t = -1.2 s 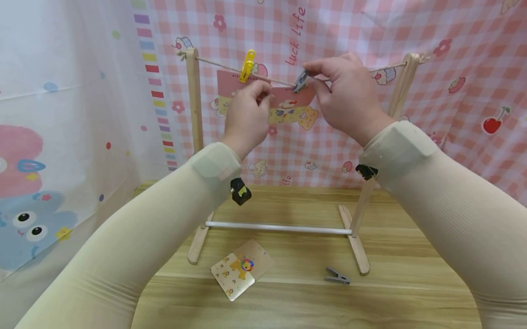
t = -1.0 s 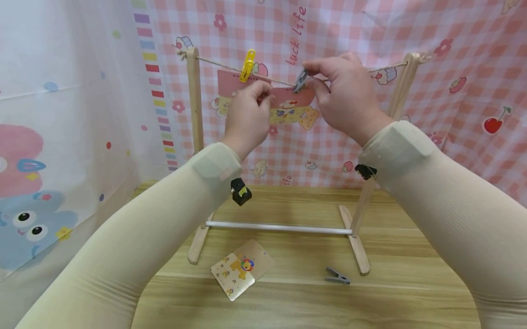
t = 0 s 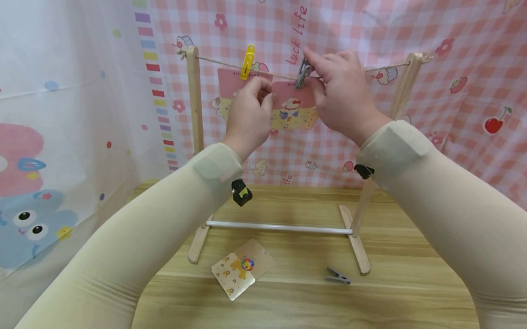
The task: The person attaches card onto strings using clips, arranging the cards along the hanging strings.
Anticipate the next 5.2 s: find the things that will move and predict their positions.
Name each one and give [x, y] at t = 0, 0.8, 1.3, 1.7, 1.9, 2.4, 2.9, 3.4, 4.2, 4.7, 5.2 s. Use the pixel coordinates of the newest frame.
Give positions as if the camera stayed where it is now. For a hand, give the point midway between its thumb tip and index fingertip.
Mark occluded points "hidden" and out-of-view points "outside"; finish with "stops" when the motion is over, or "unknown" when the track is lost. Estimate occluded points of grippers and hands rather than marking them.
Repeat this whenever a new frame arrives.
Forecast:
gray clothespin: [338, 277] [338, 277] [338, 277] [338, 277] [338, 277] [331, 269] stops
left hand: [273, 97] [269, 99] [268, 157] [257, 230] [251, 248] [245, 273] [244, 273] [245, 273] [245, 273] [245, 272] [253, 262]
right hand: [300, 68] [306, 68] [319, 125] [314, 209] [313, 236] [325, 269] stops

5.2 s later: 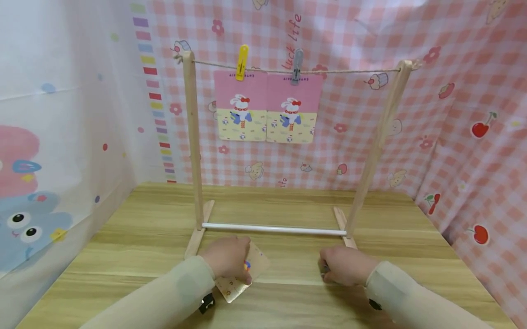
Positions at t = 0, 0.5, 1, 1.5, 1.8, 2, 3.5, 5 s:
tan lion card: [242, 271] [243, 272] [244, 273] [244, 271] [243, 269] [245, 268] [270, 209] [315, 136]
gray clothespin: [324, 268] [325, 267] [324, 266] [324, 260] [321, 254] [323, 249] [329, 204] [354, 116]
left hand: [249, 264] [248, 258] [248, 257] [249, 251] [248, 245] [249, 242] [262, 196] [300, 130]
right hand: [320, 270] [320, 270] [319, 269] [316, 261] [313, 254] [313, 249] [324, 202] [357, 121]

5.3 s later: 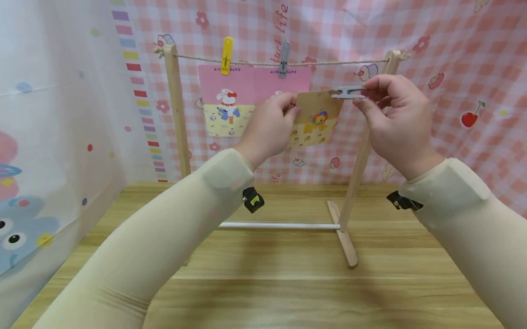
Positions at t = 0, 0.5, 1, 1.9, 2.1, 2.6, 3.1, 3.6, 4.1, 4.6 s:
tan lion card: [314, 119] [324, 102] [328, 98] [327, 101] [327, 99] [329, 96] stops
gray clothespin: [348, 93] [354, 71] [358, 61] [348, 63] stops
left hand: [297, 114] [310, 93] [314, 86] [310, 87] [309, 87] [310, 85] [309, 86] [309, 87] stops
right hand: [353, 97] [358, 75] [361, 63] [348, 62] [348, 61] [347, 62] [347, 65] [348, 64] [346, 61] [346, 58]

